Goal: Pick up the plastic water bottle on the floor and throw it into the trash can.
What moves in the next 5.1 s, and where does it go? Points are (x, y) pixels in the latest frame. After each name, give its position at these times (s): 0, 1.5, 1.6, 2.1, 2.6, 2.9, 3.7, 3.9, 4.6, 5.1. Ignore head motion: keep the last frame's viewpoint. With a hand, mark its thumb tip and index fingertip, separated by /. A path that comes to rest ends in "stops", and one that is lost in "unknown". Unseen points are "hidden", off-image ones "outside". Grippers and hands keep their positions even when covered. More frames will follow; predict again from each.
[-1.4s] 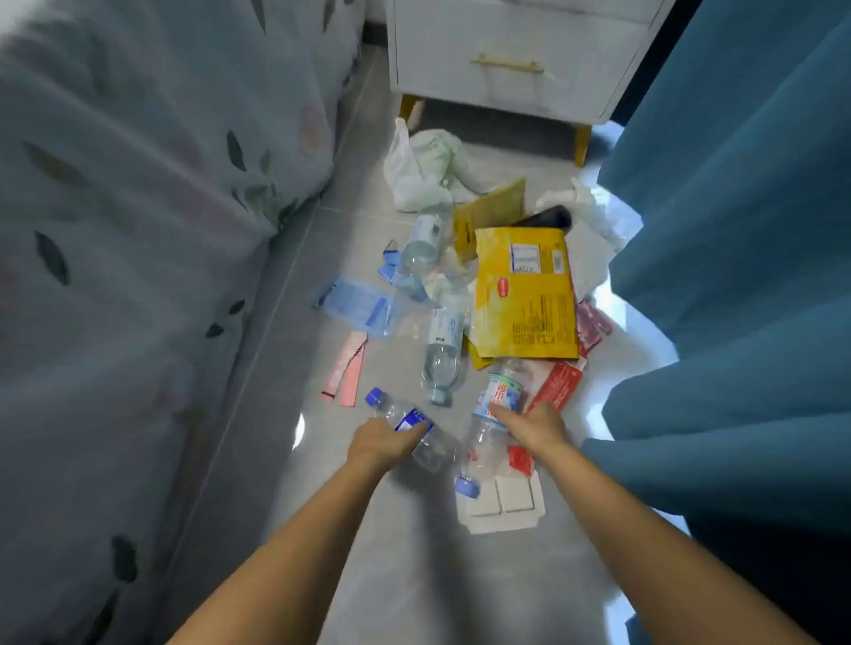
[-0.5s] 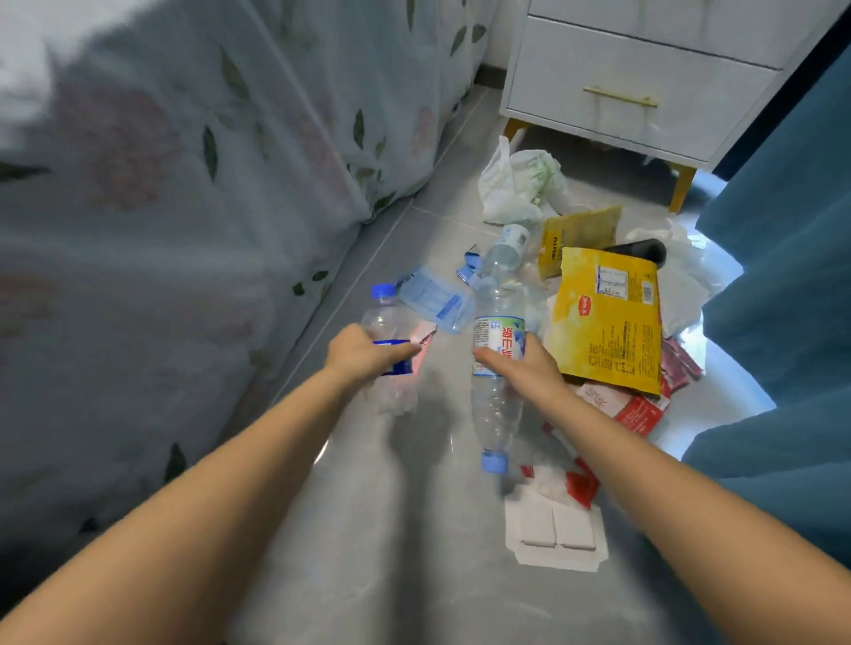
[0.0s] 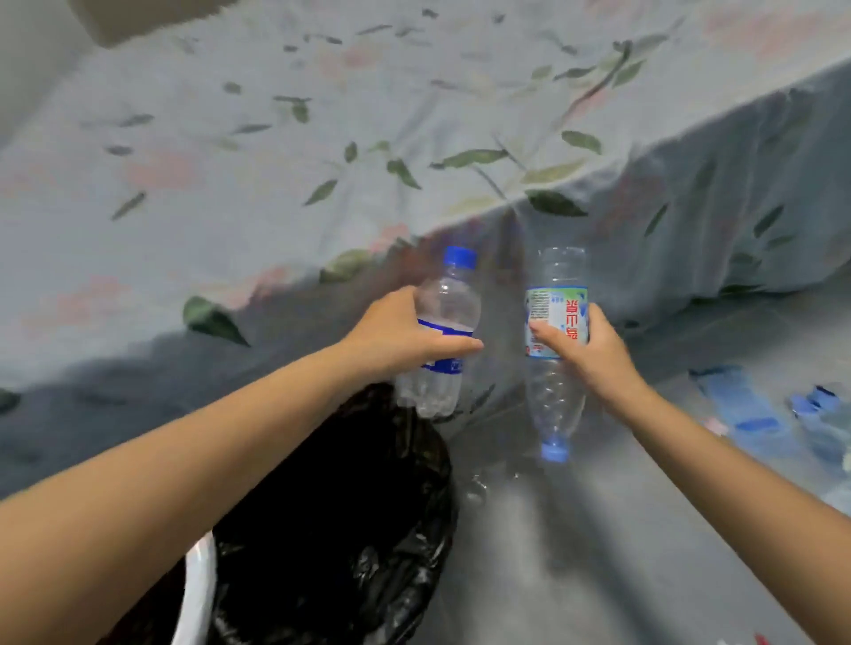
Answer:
small clear bottle with dark blue label: (444, 335) (148, 642) outside stops
clear bottle with colorful label and blue cap: (557, 351) (170, 599) (154, 623) stops
clear water bottle with pale blue label: outside outside outside outside outside outside outside outside (656, 351) (312, 490)
clear water bottle with pale blue label: (811, 521) (811, 521) (811, 521) (811, 521) (811, 521) (811, 521) (817, 514) (821, 516) (737, 445) (485, 448)
left hand: (485, 344)/(455, 313) (110, 621)/(95, 625) (108, 620)/(85, 621) (78, 542)/(80, 526) (589, 389)/(572, 380) (696, 401)/(675, 395) outside/(839, 407) outside/(825, 400) (684, 353)/(638, 371) (350, 493)/(329, 509)
right hand: (531, 327)/(549, 318) (120, 615)/(188, 550) (113, 605)/(177, 546) (168, 491)/(188, 480) (716, 441)/(718, 440) outside (823, 474)/(836, 505) (821, 473)/(826, 500) (716, 389)/(726, 398) (438, 419)/(456, 404)

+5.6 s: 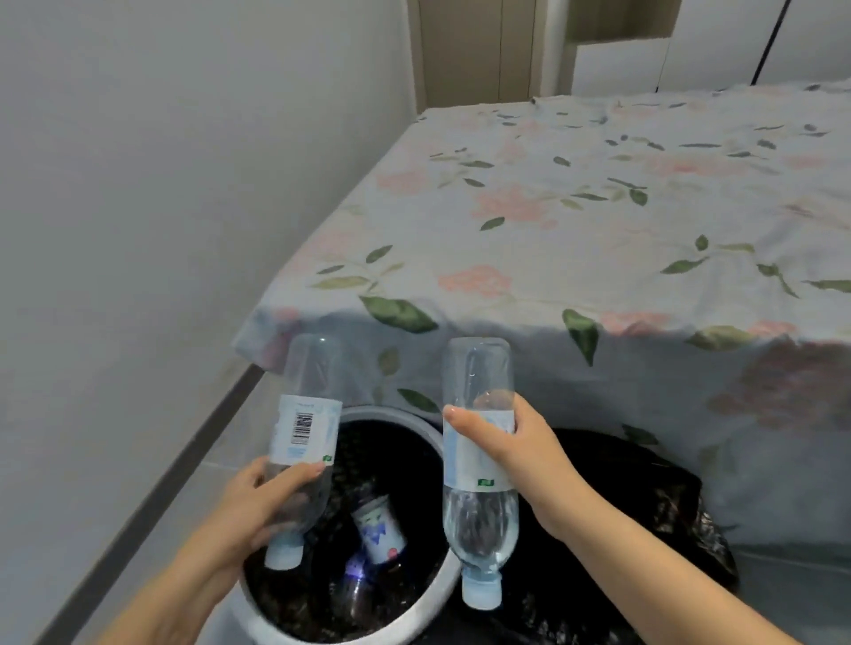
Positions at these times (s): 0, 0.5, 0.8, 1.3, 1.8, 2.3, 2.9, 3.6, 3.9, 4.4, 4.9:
clear water bottle with pale blue label: (302, 448) (310, 488) (321, 510) (331, 546) stops
clear water bottle with pale blue label: (480, 468) (373, 498) (398, 519) (402, 527) stops
left hand: (336, 472)/(319, 466) (335, 507)/(315, 499) (340, 551)/(317, 533) (342, 488)/(329, 495) (755, 453)/(728, 440) outside outside outside outside outside outside
right hand: (445, 412)/(463, 401) (335, 477)/(377, 452) (358, 512)/(406, 473) (381, 452)/(395, 453) (843, 523)/(839, 507) outside unknown

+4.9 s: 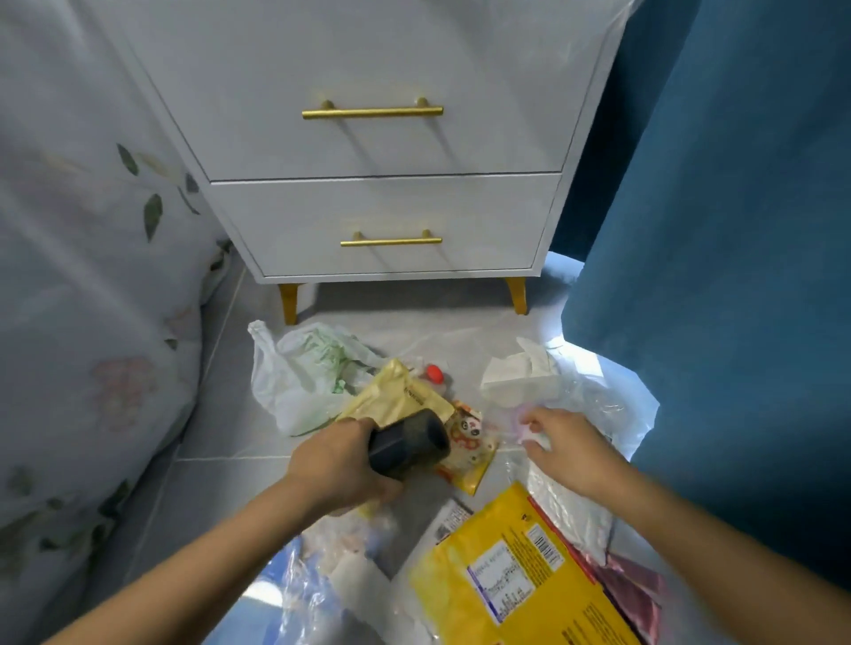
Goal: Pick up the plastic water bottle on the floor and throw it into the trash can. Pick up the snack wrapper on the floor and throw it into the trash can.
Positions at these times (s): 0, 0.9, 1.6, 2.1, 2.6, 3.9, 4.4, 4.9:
black bottle: (396, 447) (252, 460) (243, 501) hidden hidden hidden hidden hidden
clear bottle with red label and red cap: (418, 372) (341, 418) (349, 421) hidden hidden hidden hidden hidden
left hand: (403, 483)/(383, 447) (278, 488)/(248, 466) (273, 529)/(239, 503) unknown
right hand: (522, 442)/(518, 420) (384, 443)/(368, 402) (345, 448)/(355, 409) outside unknown

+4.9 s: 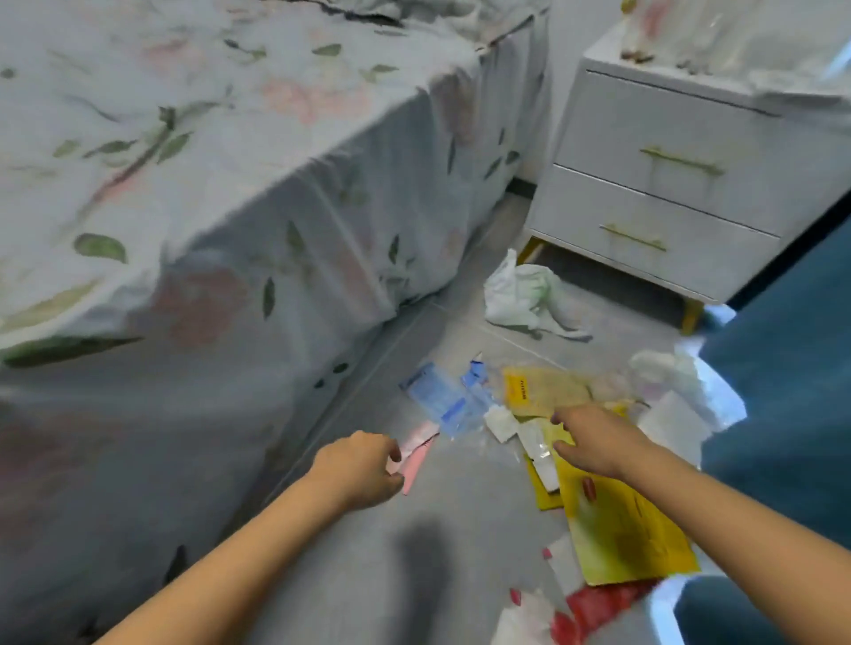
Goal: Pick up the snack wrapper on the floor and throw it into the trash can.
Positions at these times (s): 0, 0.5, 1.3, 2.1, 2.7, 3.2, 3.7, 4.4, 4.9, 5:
large yellow snack bag: (618, 512) (621, 496) (627, 483) (576, 496) (475, 463) (509, 475) (469, 467) outside hidden outside
clear white snack pouch with brown top: (540, 450) (540, 450) hidden hidden (549, 446) (569, 432) (504, 427) (265, 512) outside outside
left hand: (401, 472)/(402, 454) (529, 505)/(521, 490) (616, 504)/(584, 413) (572, 469)/(573, 465) (450, 436)/(443, 442) (476, 447)/(472, 452) (416, 428)/(414, 433) outside outside outside
right hand: (550, 438)/(548, 415) (645, 501)/(660, 492) (642, 465)/(640, 454) (644, 470)/(664, 456) (553, 478)/(547, 433) (578, 439)/(584, 457) (520, 402)/(513, 390) (256, 529)/(263, 455) outside outside

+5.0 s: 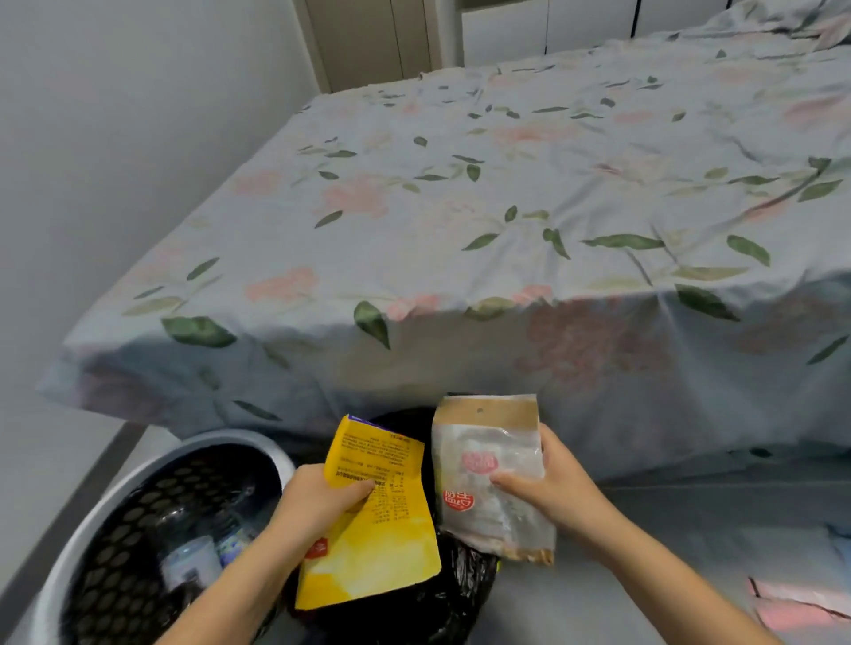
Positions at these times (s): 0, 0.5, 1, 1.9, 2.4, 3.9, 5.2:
large yellow snack bag: (371, 513) (402, 530) (390, 587) stops
clear white snack pouch with brown top: (491, 476) (526, 452) (488, 424) (370, 515) (411, 516) hidden hidden
left hand: (371, 486)/(372, 489) (408, 510)/(388, 506) (480, 493)/(466, 494) (329, 625)/(340, 620) (338, 556)/(360, 547) outside outside
right hand: (493, 477)/(503, 432) (536, 448)/(541, 407) (503, 421)/(518, 374) (380, 494)/(380, 472) (419, 479)/(463, 480) outside outside

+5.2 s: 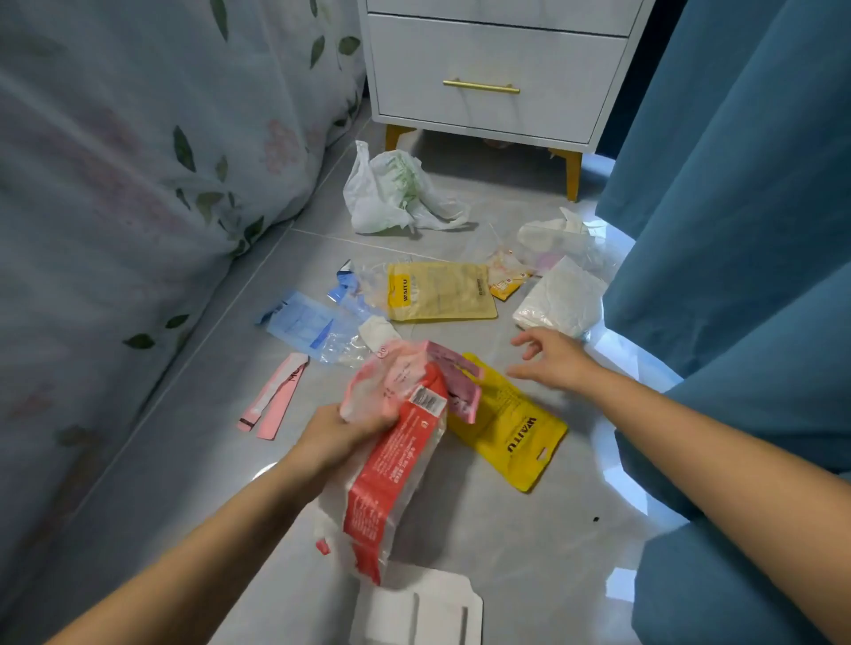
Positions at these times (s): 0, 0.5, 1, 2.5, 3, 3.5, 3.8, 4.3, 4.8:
red and white plastic wrapper: (386, 452) (339, 461) (305, 449) (93, 505) hidden hidden hidden outside hidden
small bright yellow WAITU pouch: (508, 423) (487, 432) (467, 383) (359, 407) outside outside hidden hidden hidden
small pink foil wrapper: (455, 379) (387, 369) (365, 362) (403, 405) outside outside outside hidden hidden
left hand: (398, 413)/(390, 421) (350, 412)/(338, 423) (313, 420)/(305, 419) (106, 471)/(105, 481) unknown
right hand: (499, 372)/(508, 347) (474, 428)/(497, 407) (477, 363)/(481, 361) (373, 412)/(389, 395) outside outside unknown

